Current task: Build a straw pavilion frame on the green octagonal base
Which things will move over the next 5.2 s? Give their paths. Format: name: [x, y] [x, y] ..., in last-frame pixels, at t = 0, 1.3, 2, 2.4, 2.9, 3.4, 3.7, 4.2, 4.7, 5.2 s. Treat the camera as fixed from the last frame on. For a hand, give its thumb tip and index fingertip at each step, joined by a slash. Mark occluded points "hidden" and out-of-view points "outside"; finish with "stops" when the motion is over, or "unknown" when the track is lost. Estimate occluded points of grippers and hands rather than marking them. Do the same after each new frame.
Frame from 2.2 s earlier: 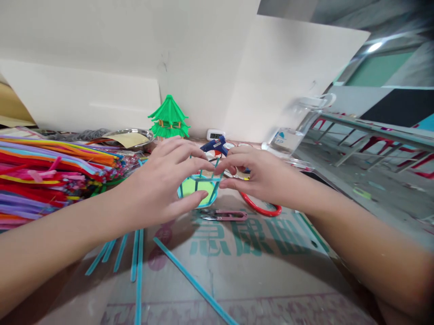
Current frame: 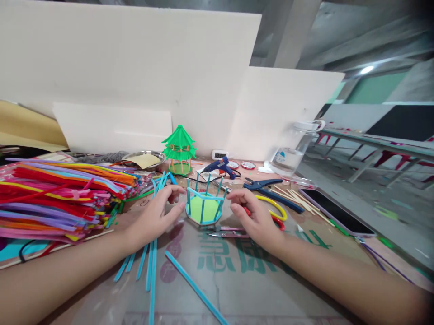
blue straw frame on green octagonal base: [204, 207] [213, 209] [210, 209] [211, 210] [211, 211] [209, 209] [208, 209] [210, 210] [209, 209] [204, 208]
left hand: [185, 201]/[184, 194] [225, 192]/[227, 186] [217, 201]/[218, 194] [218, 199]/[221, 199] [217, 198]/[220, 200] [218, 196]/[218, 192] [220, 201]/[216, 194] [216, 199]/[216, 198] [217, 201]/[217, 191] [199, 192]/[204, 196]
right hand: [232, 204]/[229, 201] [223, 209]/[216, 205] [217, 211]/[214, 213] [217, 211]/[214, 214] [218, 210]/[215, 215] [218, 211]/[215, 213] [218, 211]/[214, 213] [217, 210]/[214, 213] [219, 210]/[214, 210] [220, 209]/[216, 209]

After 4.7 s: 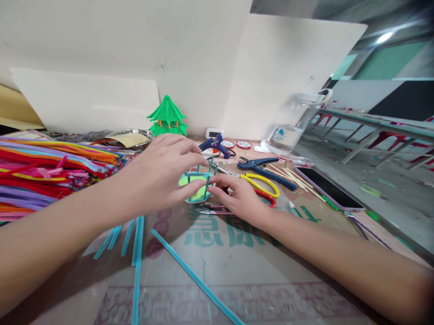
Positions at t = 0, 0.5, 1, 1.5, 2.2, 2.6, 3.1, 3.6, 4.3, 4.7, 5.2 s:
blue straw frame on green octagonal base: [197, 186] [192, 186] [191, 186] [192, 185] [186, 185] stops
left hand: [204, 177]/[205, 167] [183, 167]/[190, 172] [184, 167]/[189, 173] [185, 182]/[195, 157] [185, 181]/[200, 161] [188, 180]/[205, 155] stops
right hand: [208, 187]/[204, 188] [209, 187]/[206, 187] [208, 188]/[205, 187] [219, 184]/[215, 172] [201, 180]/[194, 172] [199, 179]/[189, 177] [196, 177]/[189, 179] [196, 177]/[189, 179] [198, 179]/[192, 177] [197, 178]/[192, 177] [200, 174]/[198, 175]

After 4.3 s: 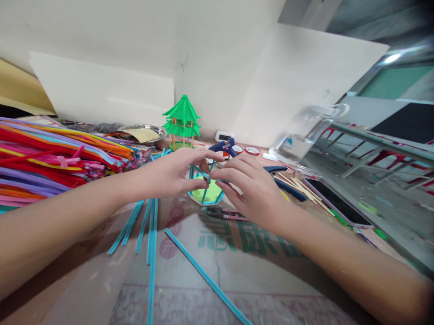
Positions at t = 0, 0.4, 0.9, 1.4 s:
left hand: [209, 182]/[227, 160] [208, 182]/[225, 160] [209, 182]/[227, 161] [218, 178]/[222, 157]
right hand: [218, 182]/[212, 180] [217, 181]/[212, 180] [221, 178]/[218, 178] [253, 140]/[254, 148]

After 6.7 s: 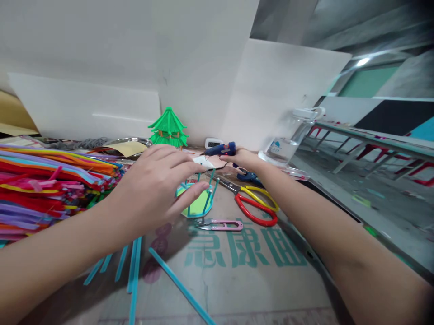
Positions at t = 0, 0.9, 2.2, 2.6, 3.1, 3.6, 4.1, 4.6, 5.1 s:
left hand: [205, 186]/[204, 173] [206, 194]/[207, 180] [203, 190]/[204, 190] [202, 192]/[205, 192] [201, 192]/[204, 194] [199, 191]/[206, 194] [200, 192]/[206, 192] [180, 206]/[175, 208] [184, 206]/[185, 211]
right hand: [218, 159]/[222, 158] [220, 189]/[218, 190] [202, 203]/[201, 207] [202, 203]/[201, 208] [202, 203]/[200, 206] [202, 203]/[202, 209] [202, 203]/[202, 208] [223, 193]/[218, 183] [219, 183]/[207, 178]

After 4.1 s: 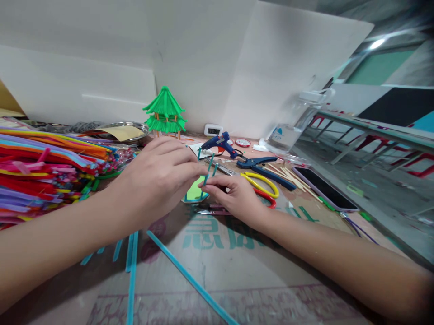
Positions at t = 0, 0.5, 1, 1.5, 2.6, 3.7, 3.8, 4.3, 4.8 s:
blue straw frame on green octagonal base: [195, 188] [192, 183] [192, 181] stops
pink thread snips: [214, 211] [214, 211] [214, 211] [214, 211] [214, 211] [212, 207] [221, 185] [215, 176] [214, 178]
left hand: [199, 175]/[206, 176] [178, 190]/[173, 192] [182, 191]/[183, 196] [182, 193]/[182, 197] [182, 193]/[182, 198] [180, 189]/[180, 191] [180, 188]/[180, 192] [181, 191]/[181, 194] [183, 192]/[180, 194]
right hand: [202, 188]/[201, 193] [224, 177]/[218, 166] [219, 166]/[207, 160] [213, 183]/[207, 171] [212, 186]/[205, 167] [219, 204]/[214, 208] [227, 189]/[217, 189] [213, 184]/[220, 190] [209, 183]/[219, 191]

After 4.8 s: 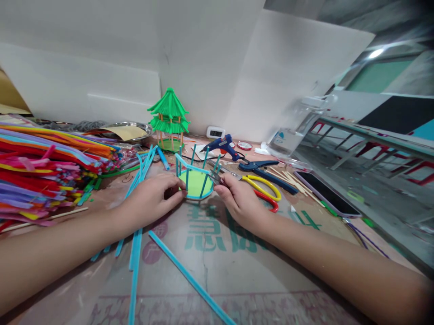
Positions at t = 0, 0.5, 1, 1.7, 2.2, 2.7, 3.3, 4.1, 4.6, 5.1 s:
pink thread snips: [218, 179] [218, 179] [220, 178] [206, 205] [227, 180] [221, 176] [218, 178] stops
left hand: [185, 192]/[182, 195] [184, 193]/[183, 195] [184, 193]/[183, 196] [196, 208]/[198, 204] [178, 183]/[164, 203] [185, 187]/[184, 186] [187, 190]/[187, 190] stops
right hand: [213, 184]/[222, 193] [214, 185]/[224, 195] [216, 184]/[223, 193] [204, 217]/[213, 209] [223, 187]/[224, 191] [218, 182]/[223, 189] [215, 183]/[221, 193] stops

